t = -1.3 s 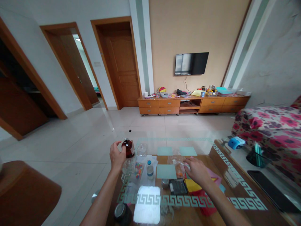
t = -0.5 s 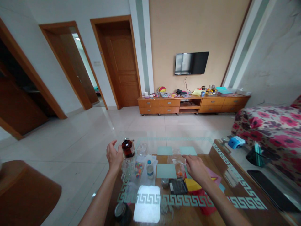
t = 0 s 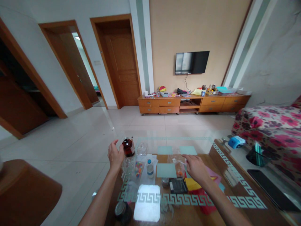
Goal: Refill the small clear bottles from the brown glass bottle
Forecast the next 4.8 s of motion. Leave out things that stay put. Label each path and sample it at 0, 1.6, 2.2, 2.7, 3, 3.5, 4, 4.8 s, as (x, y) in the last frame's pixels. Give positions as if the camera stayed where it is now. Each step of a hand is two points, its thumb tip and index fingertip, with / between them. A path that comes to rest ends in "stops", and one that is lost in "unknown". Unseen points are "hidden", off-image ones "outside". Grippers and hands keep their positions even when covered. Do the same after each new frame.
brown glass bottle: (128, 148) hidden (143, 157) (170, 176) (173, 179) (172, 178) (171, 177) (176, 165)
small clear square bottle: (129, 166) (129, 166) (129, 166) (129, 166) (129, 166) (129, 166) (134, 168) (153, 172)
right hand: (189, 162)/(182, 156) (186, 165)/(180, 158) (178, 161)/(177, 155) (192, 161)/(176, 149) (168, 187)/(168, 157) (167, 183)/(166, 168) (165, 182)/(171, 163) (178, 172)/(175, 157)

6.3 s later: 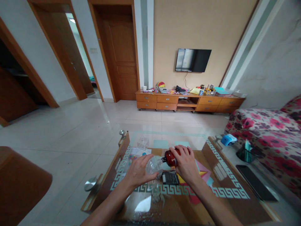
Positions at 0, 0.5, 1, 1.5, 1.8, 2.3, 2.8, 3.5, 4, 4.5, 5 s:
brown glass bottle: (172, 158) (172, 157) (172, 157) (174, 156) (175, 155) (176, 155) (177, 154) (177, 153) (176, 153) stops
small clear square bottle: (154, 166) (153, 165) (154, 165) (156, 165) (156, 165) (157, 167) (157, 167) (158, 168) (158, 168) (159, 169) (160, 170)
right hand: (177, 161)/(170, 149) (177, 161)/(170, 149) (177, 160)/(170, 148) (178, 159)/(171, 147) (178, 158)/(172, 147) (180, 157)/(173, 146) (181, 157)/(174, 146) (181, 157)/(175, 146) (180, 156)/(174, 145) stops

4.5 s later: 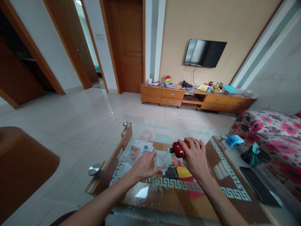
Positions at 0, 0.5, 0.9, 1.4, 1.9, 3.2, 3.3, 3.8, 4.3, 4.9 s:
brown glass bottle: (181, 149) (180, 148) (180, 148) (181, 147) (181, 149) (187, 145) (186, 145) (181, 147) (180, 146) (179, 146)
small clear round bottle: (146, 135) (146, 135) (146, 135) (146, 135) (146, 135) (161, 145) (163, 148) (167, 153) stops
left hand: (160, 171)/(158, 154) (161, 171)/(159, 155) (161, 172)/(158, 155) (161, 172)/(158, 155) (158, 163)/(156, 152) (154, 151)/(159, 141) (155, 153)/(161, 143) (155, 158)/(166, 149) (157, 160)/(167, 149) (157, 160)/(166, 149)
right hand: (185, 152)/(179, 141) (184, 151)/(178, 140) (185, 151)/(178, 140) (185, 151)/(179, 140) (185, 153)/(178, 141) (187, 152)/(190, 140) (186, 153)/(188, 139) (186, 153)/(182, 139) (185, 152)/(179, 139) (184, 151)/(177, 139)

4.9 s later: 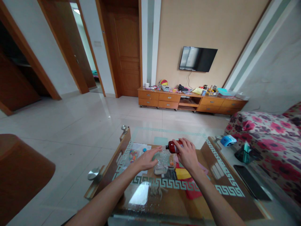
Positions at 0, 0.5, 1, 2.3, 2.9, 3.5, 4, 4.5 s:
right hand: (180, 152)/(173, 140) (179, 150)/(174, 140) (180, 150)/(174, 140) (180, 149)/(173, 139) (179, 149)/(173, 139) (179, 148)/(172, 139) (178, 148)/(170, 140) (175, 147)/(167, 140)

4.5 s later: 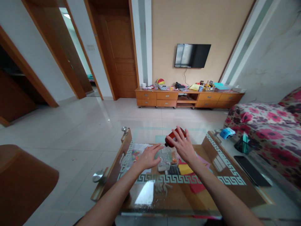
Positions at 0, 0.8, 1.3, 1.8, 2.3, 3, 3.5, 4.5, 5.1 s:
brown glass bottle: (175, 137) (174, 137) (180, 138) (201, 139) (201, 142) stops
white pump cap with tube: hidden hidden hidden (186, 153) (186, 153) (184, 151) (182, 145) (169, 147) (169, 147)
white pump cap with tube: hidden hidden hidden (191, 152) (191, 152) hidden hidden (186, 148) (173, 135)
left hand: (158, 159)/(164, 147) (159, 160)/(163, 148) (159, 159)/(164, 148) (161, 158)/(165, 149) (162, 163)/(162, 153) (164, 162)/(164, 154) (167, 163)/(166, 155) stops
right hand: (175, 143)/(167, 137) (175, 145)/(166, 138) (181, 144)/(183, 133) (198, 141)/(207, 138) (203, 144)/(212, 138) (187, 153)/(188, 152) (181, 145)/(180, 145) (184, 148)/(184, 144) (174, 137)/(174, 134)

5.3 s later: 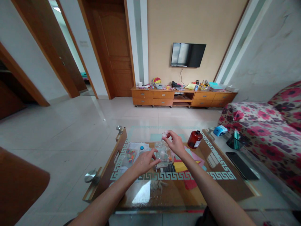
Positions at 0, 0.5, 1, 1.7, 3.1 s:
small clear square bottle: (162, 160) (161, 159) (162, 159) (173, 154) (180, 153)
small clear round bottle: (161, 148) (161, 148) (163, 150) (175, 146) (178, 144)
white pump cap with tube: (161, 144) (162, 143) (163, 143) (175, 138) (179, 135)
white pump cap with tube: (164, 136) (160, 145) (163, 149) (174, 144) (180, 143)
left hand: (161, 161)/(159, 154) (160, 163)/(158, 153) (162, 166)/(162, 151) (176, 159)/(176, 144) (122, 156)/(121, 151)
right hand: (164, 138)/(164, 135) (160, 147)/(161, 143) (191, 152)/(187, 148) (241, 166)/(250, 159) (254, 174)/(249, 165)

